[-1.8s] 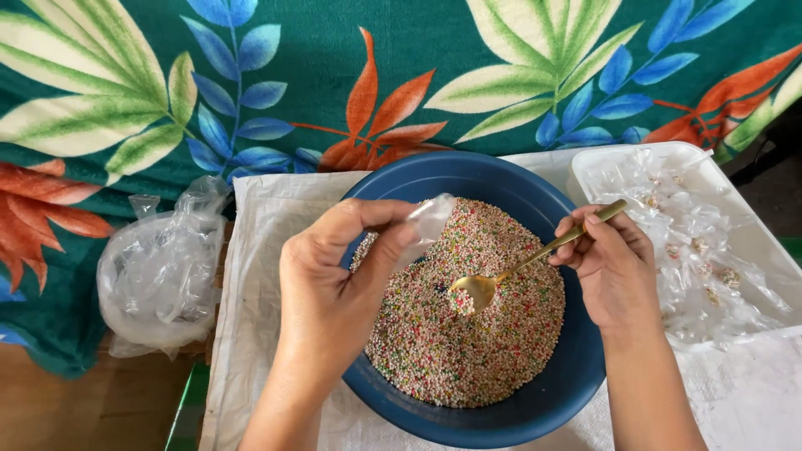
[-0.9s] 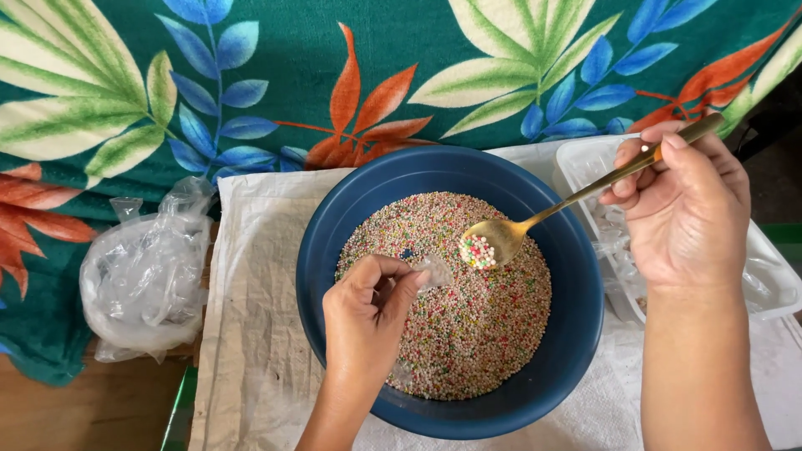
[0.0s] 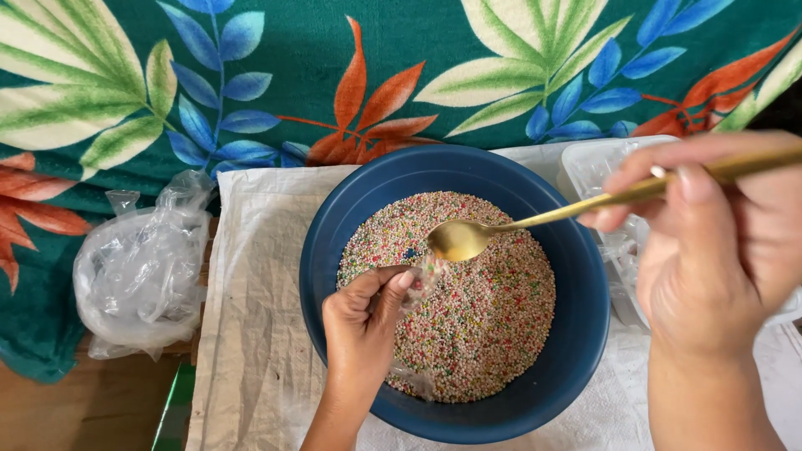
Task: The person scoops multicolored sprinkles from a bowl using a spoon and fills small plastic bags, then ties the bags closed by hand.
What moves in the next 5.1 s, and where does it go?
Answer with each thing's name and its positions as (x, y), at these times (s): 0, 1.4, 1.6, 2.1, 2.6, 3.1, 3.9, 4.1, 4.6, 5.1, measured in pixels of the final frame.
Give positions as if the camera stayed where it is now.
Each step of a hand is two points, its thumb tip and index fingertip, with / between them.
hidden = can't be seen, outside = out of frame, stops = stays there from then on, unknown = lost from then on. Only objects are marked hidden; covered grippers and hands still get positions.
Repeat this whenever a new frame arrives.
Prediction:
gold spoon: (608, 200) (543, 216) (538, 191) (498, 250) (453, 314) stops
small clear plastic bag: (403, 313) (386, 321) (384, 323) (383, 318) (382, 314) (426, 263) (453, 232) (465, 233) (431, 192) (440, 182)
left hand: (407, 279)/(416, 274) (392, 283)/(393, 275) (389, 280)/(390, 277) (385, 278)/(384, 281) (387, 282)/(385, 283) (417, 297)/(410, 276) (437, 235)/(443, 268) (438, 258)/(441, 289) (384, 270)/(394, 301) (393, 276)/(399, 306)
right hand: (688, 168)/(662, 166) (605, 173)/(596, 168) (611, 145)/(603, 140) (494, 304)/(467, 294) (414, 286)/(407, 279) (462, 232)/(469, 231) (496, 168)/(500, 168) (529, 149)/(534, 152) (528, 143)/(529, 116) (409, 219)/(405, 251)

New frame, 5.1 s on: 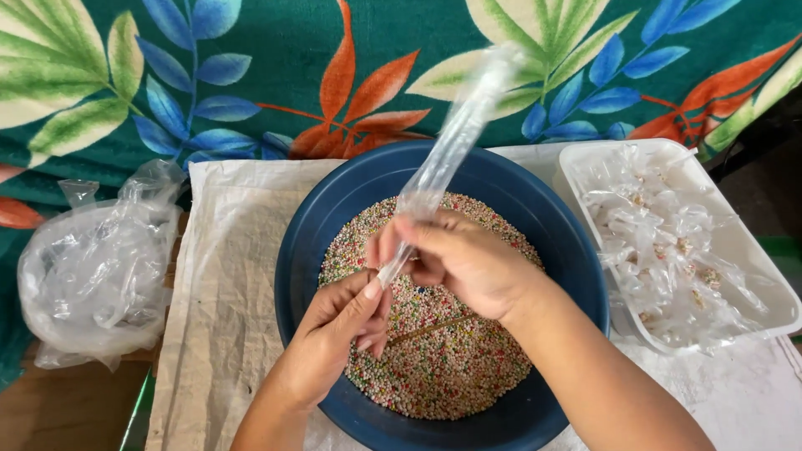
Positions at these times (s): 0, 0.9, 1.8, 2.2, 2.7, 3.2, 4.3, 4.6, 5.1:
gold spoon: (446, 324) (446, 324) (446, 324) (446, 324) (446, 324) (446, 324) (446, 324) (446, 324) (459, 355)
small clear plastic bag: (432, 182) (418, 287) (431, 276) (426, 277) (432, 309) (446, 305) (709, 206) hidden hidden
left hand: (378, 286)/(384, 319) (397, 246)/(408, 251) (430, 304)/(429, 299) (443, 312)/(448, 303) (418, 296)/(422, 308) (465, 339)/(432, 302) (456, 328)/(443, 283) (455, 332)/(446, 293) (66, 292)/(54, 282)
right hand: (398, 222)/(392, 259) (488, 271)/(508, 325) (446, 319)/(446, 314) (455, 317)/(445, 294) (449, 335)/(448, 334) (479, 315)/(486, 316) (741, 210)/(740, 205) (583, 298)/(576, 274) (472, 371)/(422, 348)

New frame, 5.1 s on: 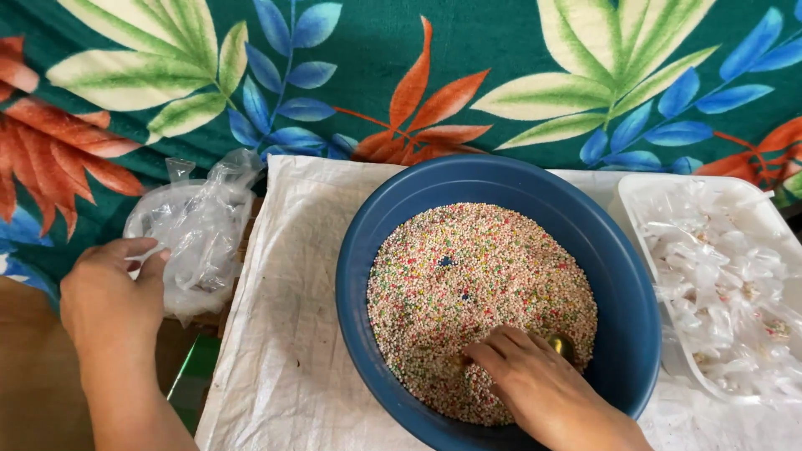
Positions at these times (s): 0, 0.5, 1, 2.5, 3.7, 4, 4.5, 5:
gold spoon: (516, 352) (513, 364) (536, 378) (650, 278) (556, 327) (611, 281) (601, 240) (641, 302)
small clear plastic bag: hidden hidden (176, 182) (437, 375) (444, 372) (436, 374) stops
left hand: (164, 253)/(156, 243) (200, 247)/(206, 247) (184, 186)/(160, 175) (471, 343)/(460, 314) (482, 347)/(475, 289) (473, 335)/(472, 305) (477, 342)/(468, 275) (474, 337)/(463, 267)
right hand: (510, 382)/(462, 352) (499, 389)/(467, 366) (504, 388)/(490, 388) (687, 264)/(654, 269) (584, 303)/(573, 294) (668, 256)/(654, 245) (661, 209)/(651, 202) (745, 337)/(727, 308)

